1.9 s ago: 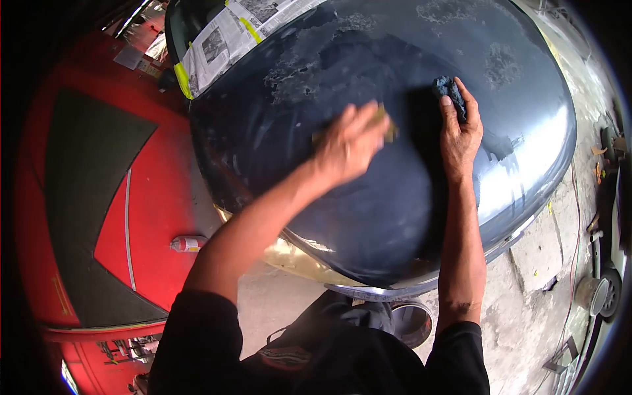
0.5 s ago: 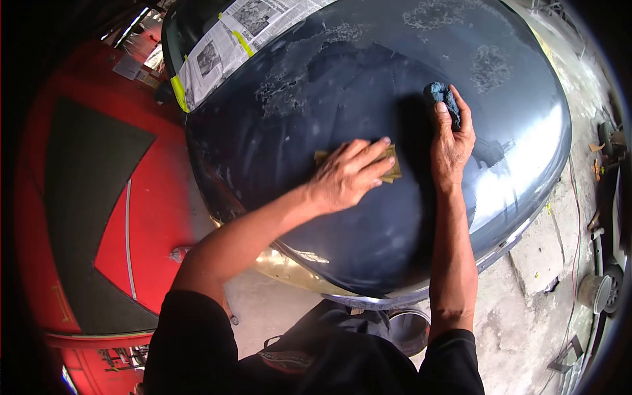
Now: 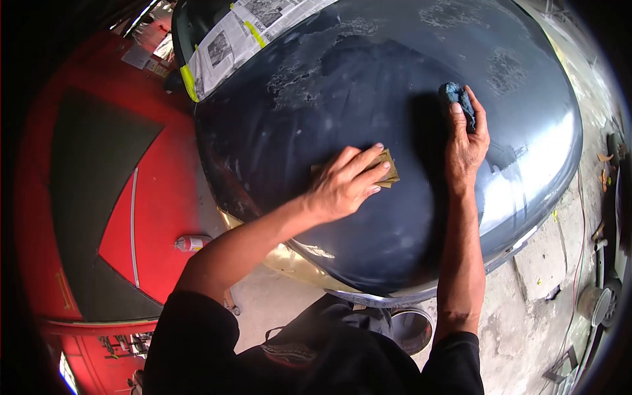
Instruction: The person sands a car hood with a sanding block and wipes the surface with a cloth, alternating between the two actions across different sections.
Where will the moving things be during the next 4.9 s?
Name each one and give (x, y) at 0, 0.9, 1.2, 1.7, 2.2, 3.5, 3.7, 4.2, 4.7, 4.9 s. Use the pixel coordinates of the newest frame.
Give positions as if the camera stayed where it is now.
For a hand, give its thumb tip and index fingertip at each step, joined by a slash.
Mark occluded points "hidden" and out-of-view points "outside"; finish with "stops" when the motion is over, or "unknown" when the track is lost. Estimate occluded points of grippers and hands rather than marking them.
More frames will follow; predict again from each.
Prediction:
yellow-brown sanding block: (363, 170) (352, 146) (348, 91) (324, 108) (321, 117) (317, 103) (317, 94) (324, 124) (340, 136) (349, 84)
left hand: (378, 174)/(387, 153) (370, 148)/(371, 128) (367, 102)/(365, 85) (339, 111)/(339, 95) (338, 115)/(338, 97) (332, 103)/(333, 90) (331, 99)/(331, 86) (337, 125)/(339, 107) (356, 139)/(361, 121) (368, 89)/(368, 76)

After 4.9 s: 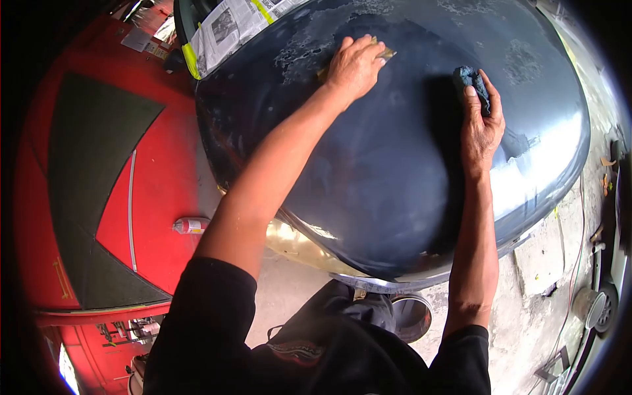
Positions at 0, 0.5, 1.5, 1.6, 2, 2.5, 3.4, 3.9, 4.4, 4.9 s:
yellow-brown sanding block: (363, 59) (365, 76) (362, 107) (367, 77) (365, 83) (357, 61) (361, 54) (357, 57) (366, 86) (366, 100)
left hand: (382, 66)/(384, 53) (383, 87)/(387, 70) (379, 109)/(384, 91) (385, 85)/(390, 69) (380, 85)/(385, 71) (374, 73)/(376, 59) (370, 67)/(375, 52) (373, 66)/(374, 53) (381, 92)/(384, 78) (383, 105)/(387, 90)

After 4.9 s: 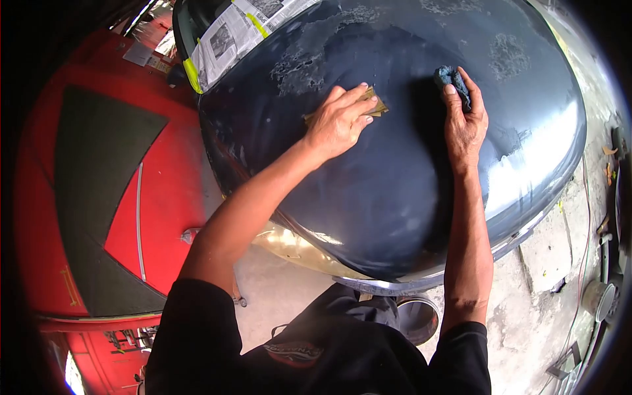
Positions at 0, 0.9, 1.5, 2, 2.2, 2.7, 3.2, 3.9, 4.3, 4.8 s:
yellow-brown sanding block: (354, 108) (360, 105) (359, 61) (271, 165) (258, 156) (336, 138) (343, 106) (357, 56) (368, 45) (311, 63)
blue cloth: (453, 86) (452, 86) (441, 88) (319, 94) (293, 148) (461, 82) stops
left hand: (370, 111)/(373, 96) (371, 112)/(380, 95) (379, 67)/(382, 53) (276, 178)/(273, 156) (263, 166)/(255, 144) (350, 148)/(354, 127) (359, 109)/(362, 90) (376, 64)/(376, 49) (388, 53)/(388, 40) (328, 67)/(326, 54)
right hand: (448, 85)/(458, 71) (448, 86)/(457, 72) (429, 91)/(443, 70) (314, 101)/(313, 82) (289, 161)/(285, 142) (451, 91)/(464, 72) stops

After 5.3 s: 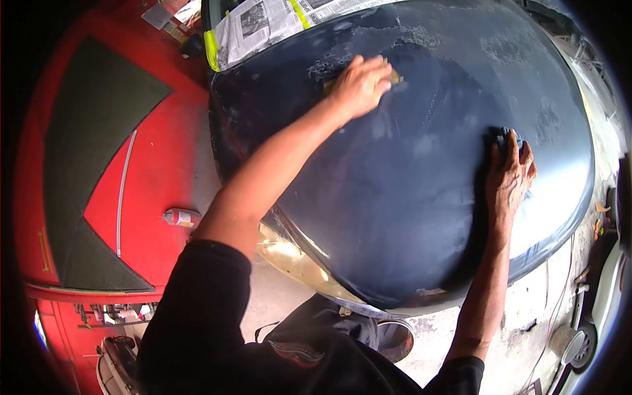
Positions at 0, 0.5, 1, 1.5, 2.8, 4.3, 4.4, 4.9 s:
yellow-brown sanding block: (367, 79) (374, 76) (379, 85) (428, 95) (338, 144) (354, 92) (366, 50) (361, 63)
left hand: (388, 89)/(388, 73) (394, 86)/(395, 72) (399, 97)/(402, 83) (447, 114)/(454, 100) (360, 127)/(358, 106) (371, 99)/(374, 81) (381, 62)/(381, 50) (378, 70)/(377, 58)

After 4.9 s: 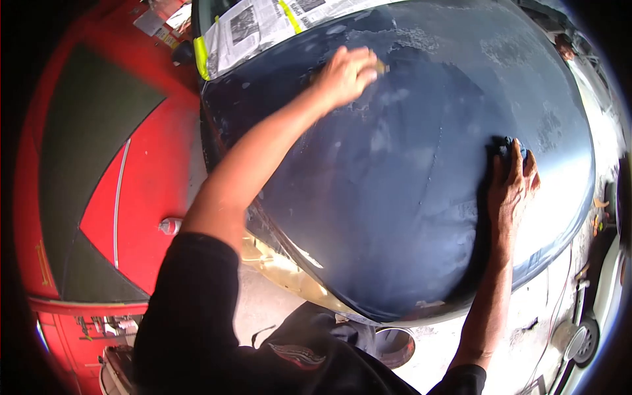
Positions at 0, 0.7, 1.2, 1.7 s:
yellow-brown sanding block: (355, 70) (356, 44) (357, 40) (357, 46)
left hand: (374, 77)/(373, 64) (374, 51)/(371, 41) stops

